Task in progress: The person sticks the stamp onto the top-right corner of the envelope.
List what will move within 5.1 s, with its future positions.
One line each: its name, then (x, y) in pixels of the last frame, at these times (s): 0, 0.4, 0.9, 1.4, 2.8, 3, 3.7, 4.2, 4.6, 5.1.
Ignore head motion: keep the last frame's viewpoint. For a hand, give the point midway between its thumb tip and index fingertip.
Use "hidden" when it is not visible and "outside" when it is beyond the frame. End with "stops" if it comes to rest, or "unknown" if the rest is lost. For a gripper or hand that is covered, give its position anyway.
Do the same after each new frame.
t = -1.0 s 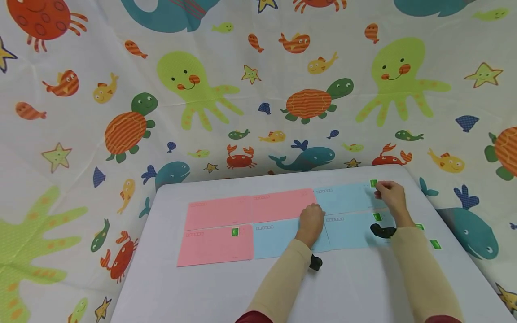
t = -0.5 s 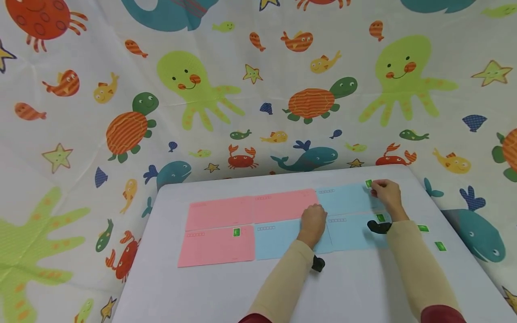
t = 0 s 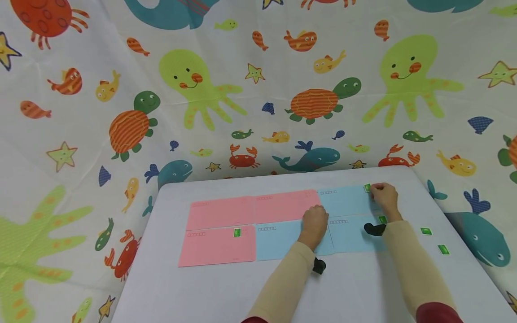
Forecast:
left hand: (321, 216) (320, 215) (321, 216) (321, 216) (321, 214) (317, 213) (283, 212) (264, 213) (256, 216) (253, 220)
right hand: (370, 187) (369, 189) (369, 190) (373, 187) (371, 191) (373, 192) (395, 199) (407, 203) (417, 207) (423, 220)

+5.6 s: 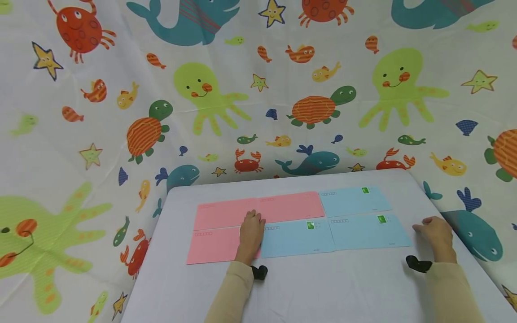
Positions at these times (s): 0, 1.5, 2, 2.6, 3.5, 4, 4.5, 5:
green postage stamp: hidden hidden (418, 216) (413, 216) (401, 206) (383, 198) (364, 193) (346, 192)

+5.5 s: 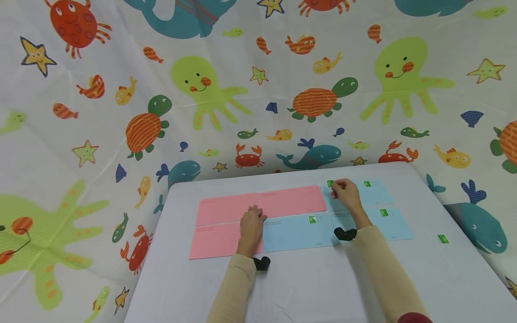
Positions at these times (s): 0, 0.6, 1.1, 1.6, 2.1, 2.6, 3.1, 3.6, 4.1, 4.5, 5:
green postage stamp: (330, 184) (315, 186) (308, 189) stops
right hand: (330, 183) (315, 186) (308, 188) (305, 190) (304, 190) (303, 190) (303, 190) (307, 189) (314, 187) (321, 185) (331, 185)

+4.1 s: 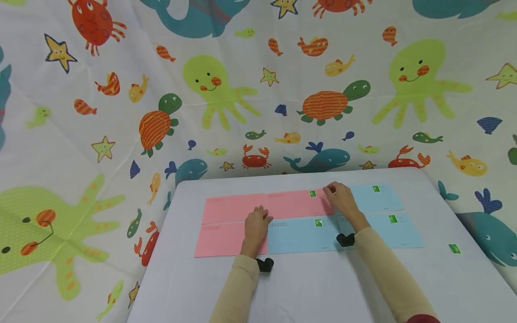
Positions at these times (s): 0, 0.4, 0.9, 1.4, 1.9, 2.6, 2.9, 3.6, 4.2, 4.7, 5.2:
left hand: (265, 214) (265, 214) (264, 213) (262, 211) (240, 209) (207, 220) stops
right hand: (322, 190) (329, 188) (340, 189) (356, 195) (380, 200) (419, 216) (434, 221) (458, 234) (453, 247) stops

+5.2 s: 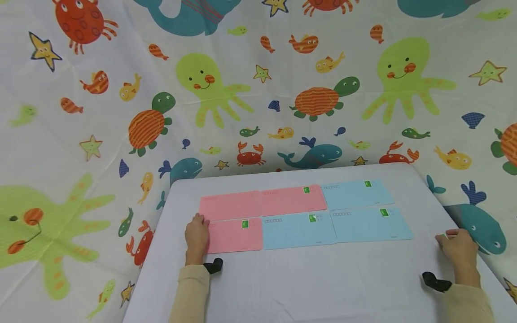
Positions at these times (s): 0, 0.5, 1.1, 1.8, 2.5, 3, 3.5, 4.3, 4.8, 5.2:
green postage stamp: hidden (434, 225) (425, 221) (409, 209) (386, 199) (367, 194) (352, 191) (330, 188) (318, 185) (308, 185)
right hand: (443, 239) (439, 227) (428, 219) (409, 209) (383, 200) (366, 194) (353, 190) (329, 187) (317, 184) (307, 184)

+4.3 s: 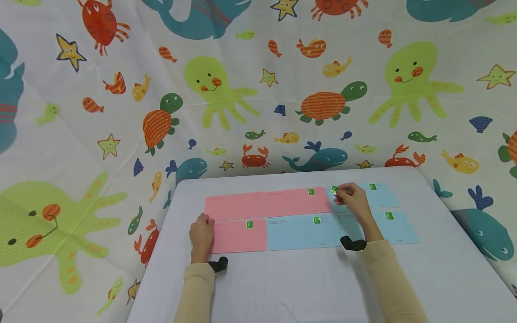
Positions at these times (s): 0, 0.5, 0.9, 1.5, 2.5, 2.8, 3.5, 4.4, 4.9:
green postage stamp: (335, 190) (323, 187) (314, 187) (295, 188) (265, 192) (259, 192) (251, 197) stops
right hand: (335, 189) (323, 186) (312, 186) (293, 186) (264, 191) (257, 191) (248, 197) stops

